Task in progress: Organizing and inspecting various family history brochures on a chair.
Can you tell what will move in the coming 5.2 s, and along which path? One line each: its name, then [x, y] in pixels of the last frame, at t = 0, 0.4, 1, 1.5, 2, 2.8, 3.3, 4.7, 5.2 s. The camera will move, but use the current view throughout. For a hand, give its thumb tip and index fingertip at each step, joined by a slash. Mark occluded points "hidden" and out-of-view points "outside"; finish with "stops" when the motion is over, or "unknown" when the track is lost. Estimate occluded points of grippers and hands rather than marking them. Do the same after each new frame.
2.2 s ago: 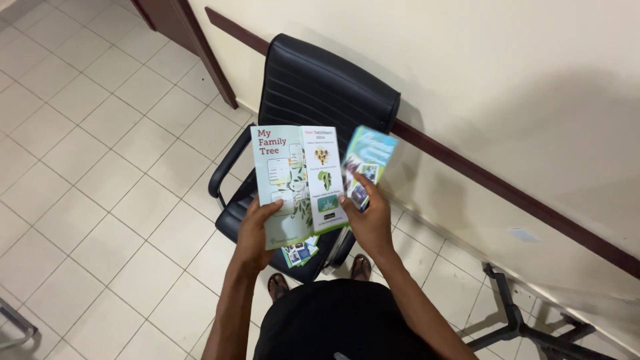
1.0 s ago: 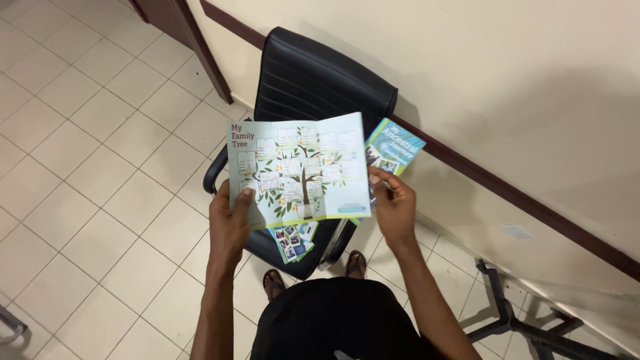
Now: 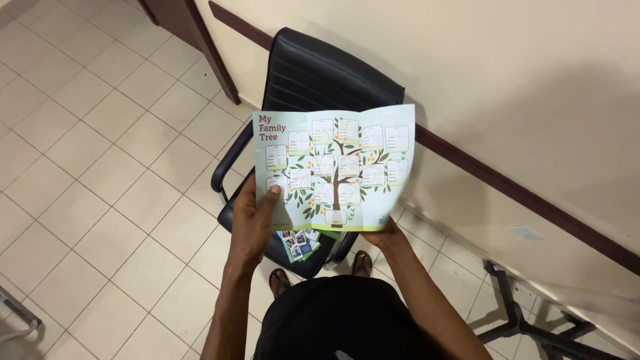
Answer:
family tree brochure: [332, 170] [336, 184] [327, 178] [295, 180] [272, 213] [282, 199] [285, 185] stops
family tree brochure: [365, 185] [360, 189] [352, 196] [331, 202] [356, 206] [349, 188] [332, 197] [320, 179] [323, 189]
left hand: [276, 187]/[280, 176] [288, 191]/[288, 178] [269, 190]/[291, 185] [287, 196]/[281, 187] [270, 228]/[260, 221] [268, 217]/[256, 209] [305, 201]/[302, 191] [347, 215]/[312, 172] [340, 206]/[314, 173]
right hand: [367, 191]/[350, 184] [363, 189]/[345, 183] [338, 196]/[331, 193] [334, 198]/[325, 208] [357, 208]/[354, 204] [353, 195]/[350, 176] [337, 195]/[336, 190] [325, 189]/[320, 194] [334, 189]/[328, 193]

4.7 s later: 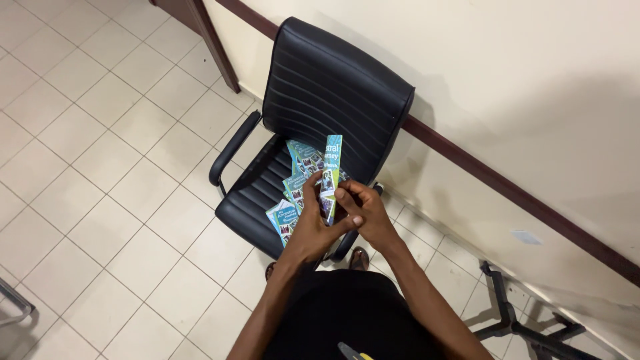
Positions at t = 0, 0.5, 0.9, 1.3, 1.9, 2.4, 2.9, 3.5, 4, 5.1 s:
family tree brochure: [331, 180] [333, 191] [322, 190] [325, 177] [308, 153] [345, 136] [330, 152] [324, 135] [340, 122] [333, 90]
left hand: [360, 219]/[322, 172] [352, 210]/[323, 173] [296, 197]/[313, 193] [288, 191]/[307, 185] [260, 181]/[275, 170] [287, 194]/[299, 184] [299, 175]/[303, 174] [278, 108]/[287, 108] [291, 124]/[291, 125] [294, 144]/[290, 137]
right hand: [336, 191]/[329, 195] [344, 191]/[338, 195] [361, 187]/[367, 174] [365, 185]/[350, 189] [371, 180]/[366, 172] [387, 153]/[394, 135] [368, 127]/[365, 124] [368, 98]/[362, 96] [379, 70]/[375, 76] [381, 39]/[370, 51]

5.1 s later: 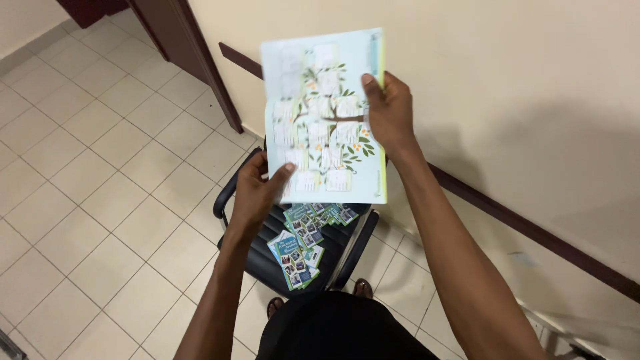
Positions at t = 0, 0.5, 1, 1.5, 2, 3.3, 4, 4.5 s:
family tree brochure: [325, 118] [344, 89] [343, 89] [342, 109] [312, 121] [311, 220] [302, 221] [275, 233]
left hand: [291, 166]/[287, 160] [315, 143]/[300, 136] [277, 130]/[274, 126] [293, 151]/[297, 122] [297, 152]/[304, 132] [279, 204]/[278, 200] [282, 200]/[283, 193] [289, 211]/[293, 204]
right hand: [365, 74]/[356, 84] [374, 116]/[377, 113] [391, 134]/[386, 131] [390, 134]/[380, 134] [350, 157]/[348, 143] [330, 239]/[331, 226] [322, 238]/[319, 236] [318, 208]/[335, 193]

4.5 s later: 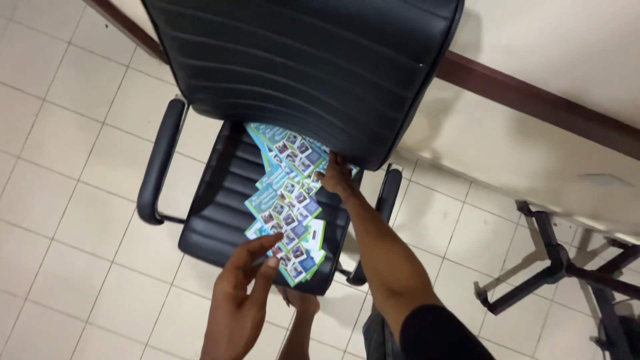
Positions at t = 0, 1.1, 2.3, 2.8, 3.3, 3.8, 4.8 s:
stack of folded brochures: hidden [307, 145] [302, 163] [316, 182] [317, 203] [282, 242] [379, 341]
lime green folded brochure: hidden hidden hidden hidden [343, 197] [310, 194] [300, 295]
left hand: [274, 262]/[278, 238] [285, 217]/[289, 208] [294, 201]/[296, 193] [266, 228]/[268, 216] [228, 287]/[235, 268] [230, 303]/[235, 291] [113, 344]/[130, 322]
right hand: [315, 173]/[333, 145] [320, 189]/[322, 156] [316, 181]/[325, 152] [323, 202]/[321, 187] [323, 223]/[319, 215] [299, 264]/[295, 243] outside/[404, 315]

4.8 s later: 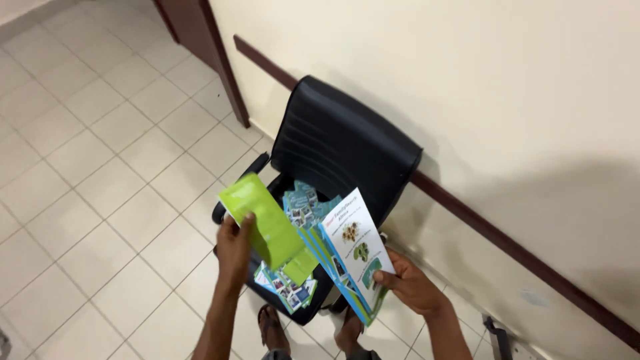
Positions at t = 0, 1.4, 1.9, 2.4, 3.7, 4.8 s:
stack of folded brochures: [352, 255] [364, 241] [383, 194] [381, 216] [423, 213] [428, 191]
family tree brochure with green back: [261, 220] [340, 241] [341, 237] [318, 254] [335, 222] [331, 195]
left hand: [250, 215]/[253, 213] [341, 213]/[335, 228] [323, 229]/[293, 201] [301, 241]/[308, 234] [286, 254]/[274, 231] [270, 229]/[264, 215]
right hand: [375, 274]/[365, 252] [369, 252]/[356, 257] [382, 235]/[371, 234] [358, 254]/[357, 238] [402, 240]/[395, 232] [402, 215]/[398, 208]

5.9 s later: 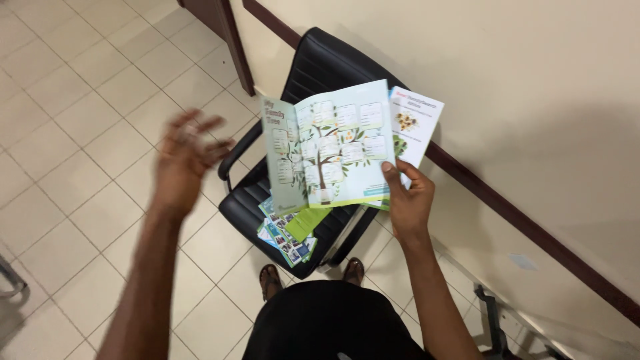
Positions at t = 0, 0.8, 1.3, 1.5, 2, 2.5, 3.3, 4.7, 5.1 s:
stack of folded brochures: [412, 135] [405, 123] [420, 131] [427, 130] [412, 129] [407, 140] [316, 171] [106, 134] [268, 159]
family tree brochure with green back: [328, 148] [307, 145] [320, 149] [324, 147] [316, 147] [332, 157] [359, 168] [441, 164] [396, 135]
left hand: [190, 130]/[196, 112] [277, 187]/[292, 182] [240, 172]/[290, 157] [237, 164]/[287, 151] [198, 150]/[262, 142] [309, 189]/[283, 160] [318, 186]/[309, 169] [99, 155]/[107, 152] [254, 174]/[257, 175]
right hand: [386, 165]/[383, 159] [381, 159]/[378, 152] [391, 165]/[387, 161] [396, 167]/[392, 163] [383, 164]/[380, 157] [382, 176]/[378, 172] [360, 200]/[355, 184] [432, 180]/[470, 158] [389, 163]/[383, 150]

